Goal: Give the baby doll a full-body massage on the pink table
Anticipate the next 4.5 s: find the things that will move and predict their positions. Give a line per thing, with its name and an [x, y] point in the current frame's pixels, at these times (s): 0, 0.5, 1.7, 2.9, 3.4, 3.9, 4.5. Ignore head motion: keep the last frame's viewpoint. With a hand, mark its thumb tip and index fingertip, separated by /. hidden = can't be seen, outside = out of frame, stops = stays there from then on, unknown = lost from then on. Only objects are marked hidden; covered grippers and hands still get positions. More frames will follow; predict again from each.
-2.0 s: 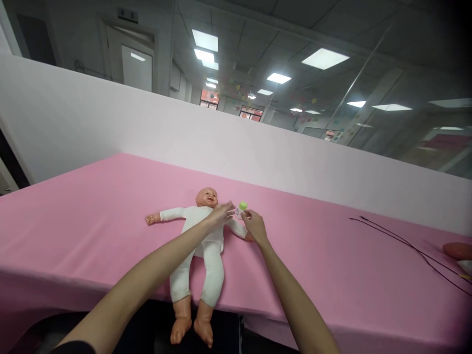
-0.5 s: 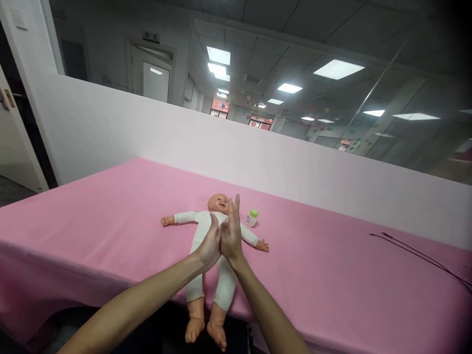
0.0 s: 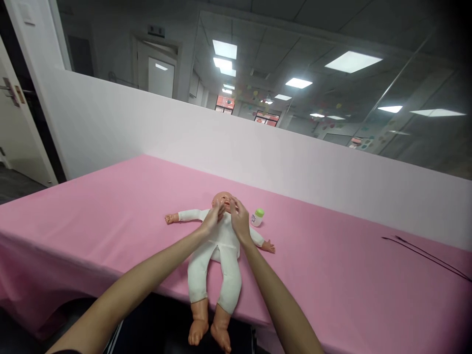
left hand: [220, 198]/[231, 201] [222, 190]/[224, 197] [222, 194]/[221, 199] [223, 206]/[223, 201] [222, 205]/[223, 200] [220, 205]/[223, 195] [208, 220]/[204, 209]

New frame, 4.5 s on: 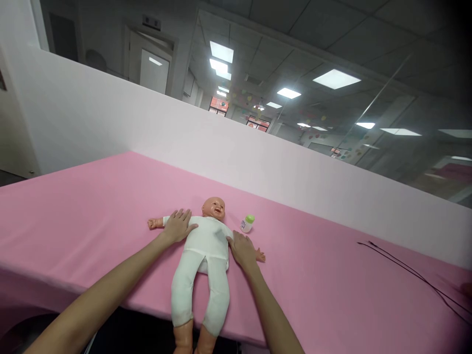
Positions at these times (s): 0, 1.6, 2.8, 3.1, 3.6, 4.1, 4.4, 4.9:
right hand: [228, 236]/[231, 236] [224, 246]/[221, 239] [248, 236]/[247, 236] [251, 236]/[252, 234] [226, 251]/[220, 242] [250, 236]/[250, 234] [227, 251]/[220, 241] [253, 238]/[252, 240]

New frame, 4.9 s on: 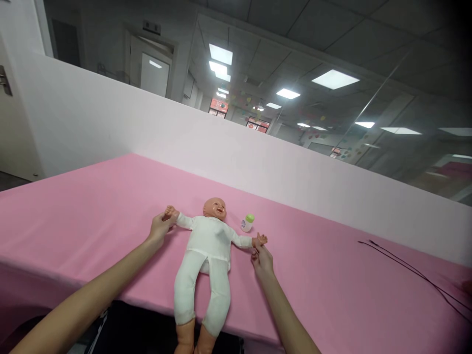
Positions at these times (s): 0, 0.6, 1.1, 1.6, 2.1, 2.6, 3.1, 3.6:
left hand: [180, 214]/[177, 217] [200, 241]/[201, 245] [182, 215]/[178, 218] [199, 232]/[198, 236] [181, 213]/[177, 218] [201, 240]/[204, 243] [169, 215]/[166, 214] [225, 219]/[228, 216]
right hand: [253, 237]/[252, 239] [224, 253]/[219, 243] [253, 237]/[253, 236] [234, 245]/[233, 236] [253, 238]/[252, 239] [226, 253]/[223, 245] [259, 241]/[261, 249] [260, 233]/[260, 229]

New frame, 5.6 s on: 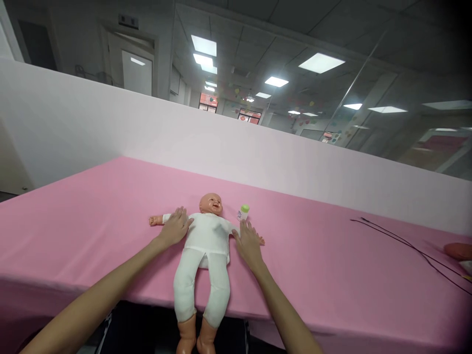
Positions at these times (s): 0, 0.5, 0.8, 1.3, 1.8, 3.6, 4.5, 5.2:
right hand: [232, 229]/[237, 220] [233, 231]/[232, 228] [256, 233]/[261, 240] [241, 236]/[241, 233] [234, 222]/[232, 218] unknown

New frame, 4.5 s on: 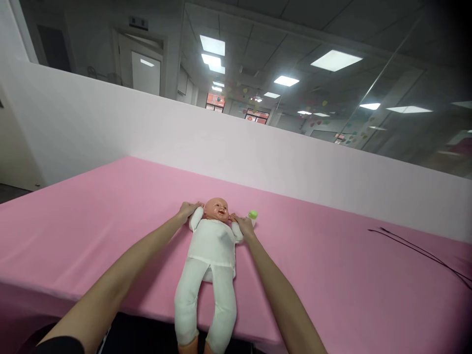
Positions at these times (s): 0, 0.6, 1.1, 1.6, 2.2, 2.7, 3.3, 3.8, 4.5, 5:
left hand: [204, 204]/[198, 210] [178, 256]/[185, 252] [202, 202]/[193, 211] [188, 232]/[190, 228] [199, 205]/[198, 209] [182, 205]/[180, 206] [189, 209]/[193, 202] [234, 202]/[248, 209] [238, 197]/[253, 209] [220, 201]/[244, 205]
right hand: [229, 213]/[231, 220] [242, 270]/[237, 261] [233, 213]/[233, 220] [245, 240]/[242, 232] [241, 216]/[237, 218] [249, 221]/[247, 224] [263, 233]/[264, 234] [255, 221]/[249, 209] [252, 219]/[251, 205] [229, 217]/[233, 202]

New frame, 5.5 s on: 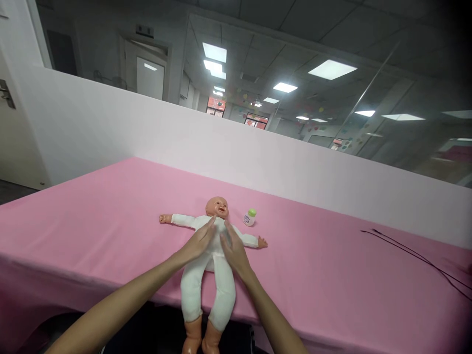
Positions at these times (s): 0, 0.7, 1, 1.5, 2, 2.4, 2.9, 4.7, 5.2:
right hand: [222, 232]/[224, 218] [224, 236]/[229, 227] [222, 249]/[226, 234] [218, 229]/[221, 219] [220, 248]/[226, 234] [216, 234]/[218, 220] [222, 251]/[228, 236] [264, 240]/[263, 242] [219, 234]/[219, 237]

